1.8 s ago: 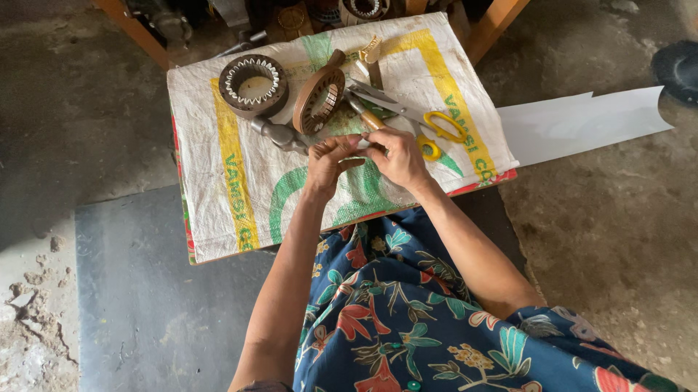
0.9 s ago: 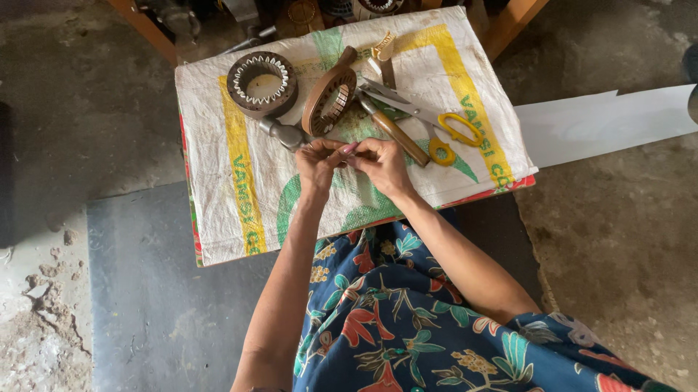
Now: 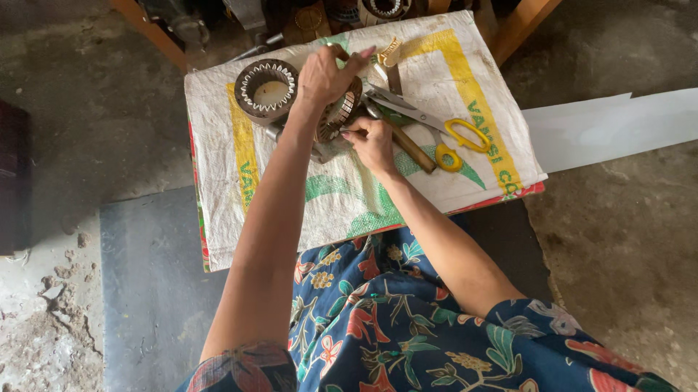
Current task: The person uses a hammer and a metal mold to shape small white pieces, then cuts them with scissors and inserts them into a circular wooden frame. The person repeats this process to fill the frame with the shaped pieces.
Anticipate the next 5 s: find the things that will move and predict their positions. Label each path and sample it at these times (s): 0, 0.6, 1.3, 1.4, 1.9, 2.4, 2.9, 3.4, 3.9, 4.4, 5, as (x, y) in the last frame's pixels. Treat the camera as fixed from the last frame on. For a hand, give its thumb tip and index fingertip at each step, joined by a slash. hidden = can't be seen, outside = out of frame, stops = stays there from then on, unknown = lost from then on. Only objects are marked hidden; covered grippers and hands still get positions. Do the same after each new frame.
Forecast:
left hand: (368, 57)/(345, 67) (362, 77)/(338, 89) (359, 79)/(342, 94) (359, 80)/(342, 94) (360, 82)/(340, 95) (361, 82)/(339, 93) (362, 85)/(345, 95) (352, 81)/(338, 98) (353, 83)/(338, 94) stops

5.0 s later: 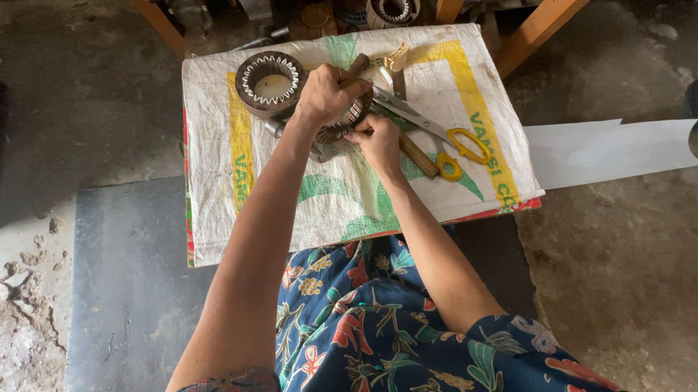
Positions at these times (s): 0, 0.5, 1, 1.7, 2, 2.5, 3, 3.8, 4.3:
small white paper piece: (348, 132) hidden hidden hidden hidden hidden (366, 134) stops
left hand: (368, 85)/(344, 94) (365, 88)/(353, 93) (365, 86)/(346, 94) (367, 83)/(343, 86) (366, 82)/(344, 89) (363, 84)/(342, 90) (373, 87)/(340, 87) (357, 56)/(348, 71) (374, 75)/(366, 88)
right hand: (350, 135)/(355, 135) (347, 131)/(361, 132) (356, 130)/(356, 129) (354, 133)/(359, 130) (360, 128)/(359, 126) (356, 135)/(356, 129) (369, 143)/(375, 145) stops

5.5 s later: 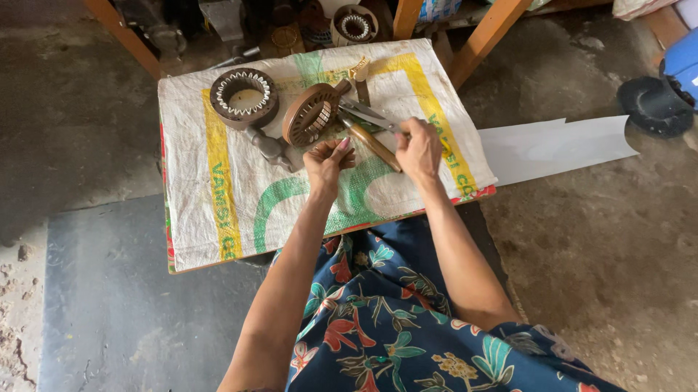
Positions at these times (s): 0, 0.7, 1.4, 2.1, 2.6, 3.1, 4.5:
yellow-handled scissors: (396, 130) (392, 144) (379, 166) (375, 167) (375, 169) (376, 170) (396, 140)
right hand: (397, 135)/(402, 129) (407, 169)/(414, 138) (389, 193)/(397, 169) (379, 199)/(388, 175) (378, 198)/(385, 183) (381, 199)/(384, 183) (401, 166)/(409, 140)

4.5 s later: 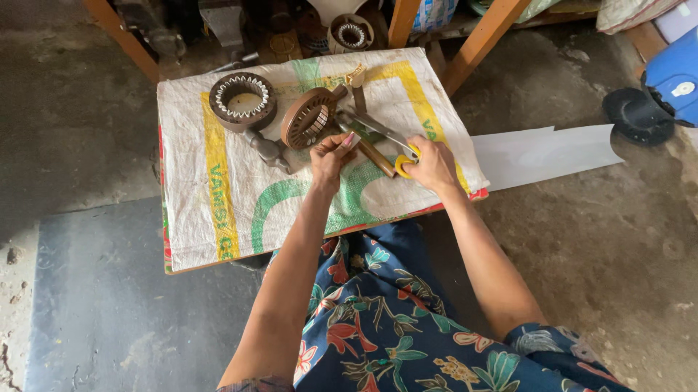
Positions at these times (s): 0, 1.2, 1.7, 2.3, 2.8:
small white paper piece: (354, 138) (347, 170) (345, 165) stops
left hand: (349, 139)/(350, 137) (342, 169)/(340, 168) (339, 165)/(338, 162) (341, 156)/(342, 156) (340, 156)/(339, 157)
right hand: (401, 166)/(410, 142) (350, 180)/(348, 160) (345, 173)/(345, 158) (346, 165)/(347, 158) (342, 169)/(343, 158)

